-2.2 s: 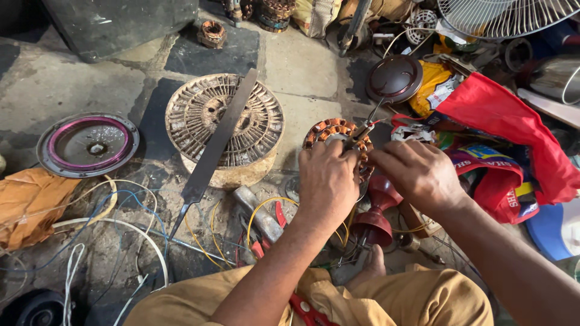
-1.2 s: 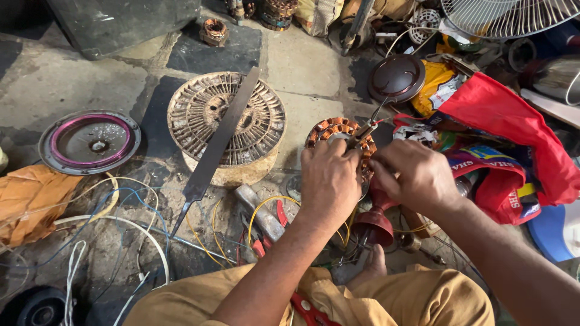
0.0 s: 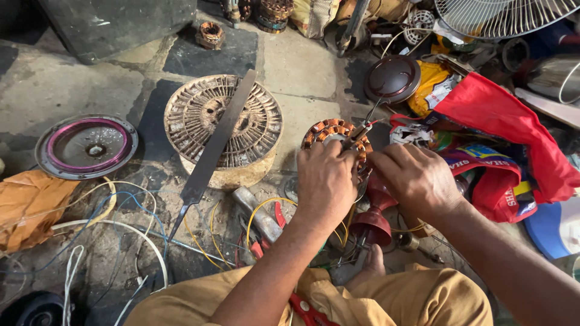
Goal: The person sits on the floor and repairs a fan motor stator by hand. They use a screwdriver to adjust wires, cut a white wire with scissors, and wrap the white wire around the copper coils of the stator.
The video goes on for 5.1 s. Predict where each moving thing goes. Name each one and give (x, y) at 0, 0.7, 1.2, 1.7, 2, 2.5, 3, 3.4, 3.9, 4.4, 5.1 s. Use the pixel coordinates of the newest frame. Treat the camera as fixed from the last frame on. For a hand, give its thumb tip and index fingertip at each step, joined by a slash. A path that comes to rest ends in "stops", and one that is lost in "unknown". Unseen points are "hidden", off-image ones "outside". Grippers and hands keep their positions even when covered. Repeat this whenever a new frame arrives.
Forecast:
right hand: (376, 176)/(373, 155) (384, 176)/(372, 154) (373, 164)/(373, 168) (365, 162)/(369, 163) (370, 165)/(374, 154) (368, 164)/(368, 160) (366, 167)/(369, 154) (362, 158)/(364, 170) (369, 173)/(368, 158) (367, 160)/(369, 170) (361, 166)/(364, 158)

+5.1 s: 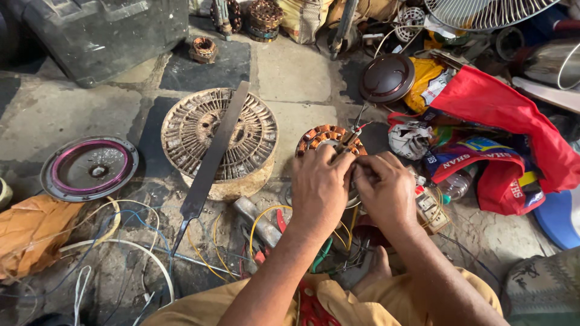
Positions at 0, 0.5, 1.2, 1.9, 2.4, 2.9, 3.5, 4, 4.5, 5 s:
long white wire: (298, 309) (298, 309) (298, 309) (298, 309) (298, 309) (298, 309) (298, 309) (298, 309) outside (283, 317)
left hand: (348, 170)/(351, 155) (330, 166)/(330, 155) (334, 165)/(332, 156) (338, 165)/(333, 156) (344, 161)/(336, 151) (342, 162)/(333, 151) (332, 171)/(335, 153) (314, 167)/(320, 151) (293, 287)/(291, 282) (336, 292)/(314, 286)
right hand: (357, 170)/(359, 161) (354, 170)/(360, 149) (349, 162)/(347, 151) (352, 162)/(352, 151) (365, 147)/(367, 142) (367, 150)/(369, 141) (369, 165)/(364, 152) (370, 179)/(365, 158) outside/(333, 311) outside

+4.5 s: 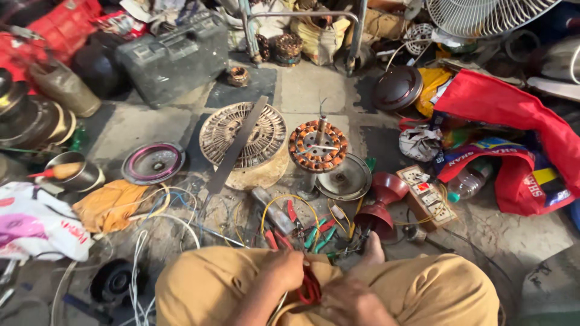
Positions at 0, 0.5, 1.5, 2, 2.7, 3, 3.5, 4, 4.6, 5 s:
long white wire: (278, 308) (280, 278) (284, 225) (266, 296) (293, 242) (328, 227) (324, 252) (326, 251) (338, 234) (301, 206)
left hand: (295, 262)/(295, 260) (335, 272)/(318, 268) (286, 238)/(277, 216) (271, 238)/(271, 229) (281, 262)/(279, 259) (307, 255)/(302, 250) (296, 163)/(289, 153) (297, 147)/(294, 144) (308, 172)/(314, 163) (306, 168)/(312, 154)
right hand: (337, 309)/(330, 288) outside/(330, 308) (324, 324)/(317, 307) (352, 262)/(352, 256) (328, 261)/(326, 253) (322, 243)/(314, 243) (333, 236)/(323, 235) (330, 240)/(322, 241) (341, 214)/(341, 206) (317, 174)/(321, 163)

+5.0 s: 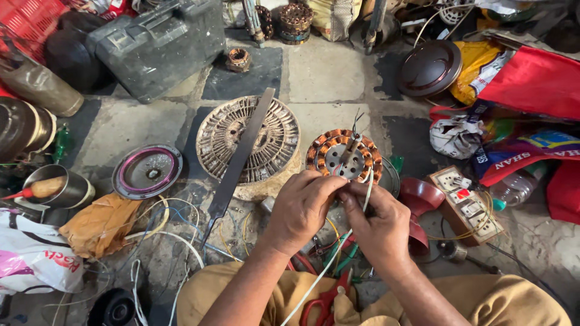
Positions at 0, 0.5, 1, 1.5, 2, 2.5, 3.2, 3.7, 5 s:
red-handled scissors: (327, 300) (327, 300) (327, 300) (327, 300) (327, 300) (327, 300) (327, 300) (327, 300) (359, 302)
long white wire: (333, 256) (332, 258) (356, 294) (355, 286) (338, 272) (337, 273) (326, 270) (320, 305) (324, 318)
left hand: (333, 192)/(342, 178) (311, 166)/(310, 145) (325, 190)/(328, 174) (337, 176)/(331, 171) (334, 176)/(323, 176) (333, 182)/(326, 177) (338, 191)/(339, 175) (343, 213)/(354, 200) (309, 241)/(303, 236)
right hand: (346, 196)/(350, 182) (347, 189)/(349, 182) (379, 222)/(366, 222) (387, 216)/(385, 210) (365, 194)/(368, 196) (364, 193)/(368, 196) (349, 195)/(355, 198) (357, 209)/(363, 206) outside/(346, 306)

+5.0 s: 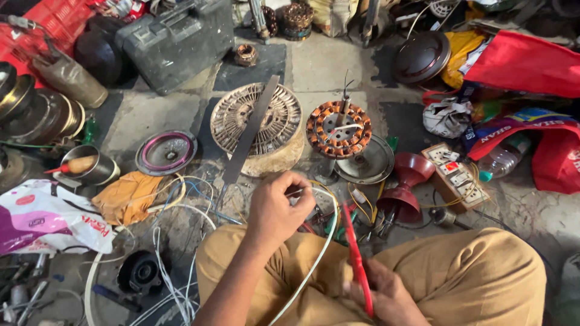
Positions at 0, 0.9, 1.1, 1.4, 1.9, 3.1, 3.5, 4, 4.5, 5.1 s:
red-handled scissors: (355, 254) (346, 248) (345, 246) (345, 247) (345, 248) (338, 246) stops
long white wire: (322, 253) (320, 265) (320, 262) (321, 263) (321, 264) (316, 275) (331, 254) stops
short white wire sleeve: hidden hidden hidden hidden hidden (301, 189) (326, 194) (337, 195) (379, 171) (372, 133)
left hand: (309, 190)/(303, 187) (310, 203)/(316, 201) (309, 204)/(315, 203) (309, 205)/(316, 202) (308, 205)/(317, 203) (298, 184)/(300, 182) (331, 199)/(330, 197) (315, 184)/(316, 182) (329, 149)/(325, 138) (336, 151)/(344, 135)
right hand: (346, 284)/(345, 261) (340, 275)/(341, 249) (341, 277)/(339, 251) (343, 278)/(338, 257) (344, 279)/(338, 259) (345, 241)/(349, 221) (342, 207)/(344, 198) (353, 203)/(352, 200) (378, 190)/(370, 183) (362, 152)/(364, 136)

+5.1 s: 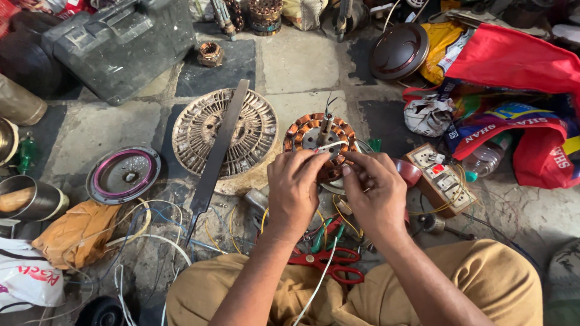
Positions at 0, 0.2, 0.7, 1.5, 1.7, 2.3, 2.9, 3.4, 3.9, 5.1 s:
short white wire sleeve: (357, 148) (347, 144) (347, 141) (347, 144) (349, 143) (372, 163) (370, 162) (373, 162) (371, 158) (377, 152)
left hand: (318, 170)/(326, 152) (317, 169)/(323, 150) (324, 170)/(326, 155) (324, 168)/(327, 156) (327, 169)/(332, 158) (329, 169)/(339, 148) (329, 169)/(338, 151) (331, 168)/(340, 150) (331, 171)/(338, 152) (336, 163)/(339, 152)
right hand: (347, 169)/(348, 151) (334, 172)/(338, 153) (339, 162)/(344, 156) (343, 163)/(342, 154) (348, 160)/(350, 157) (362, 164)/(364, 156) (360, 162)/(359, 155) (361, 160)/(361, 156) (357, 162)/(356, 150) (359, 156)/(364, 149)

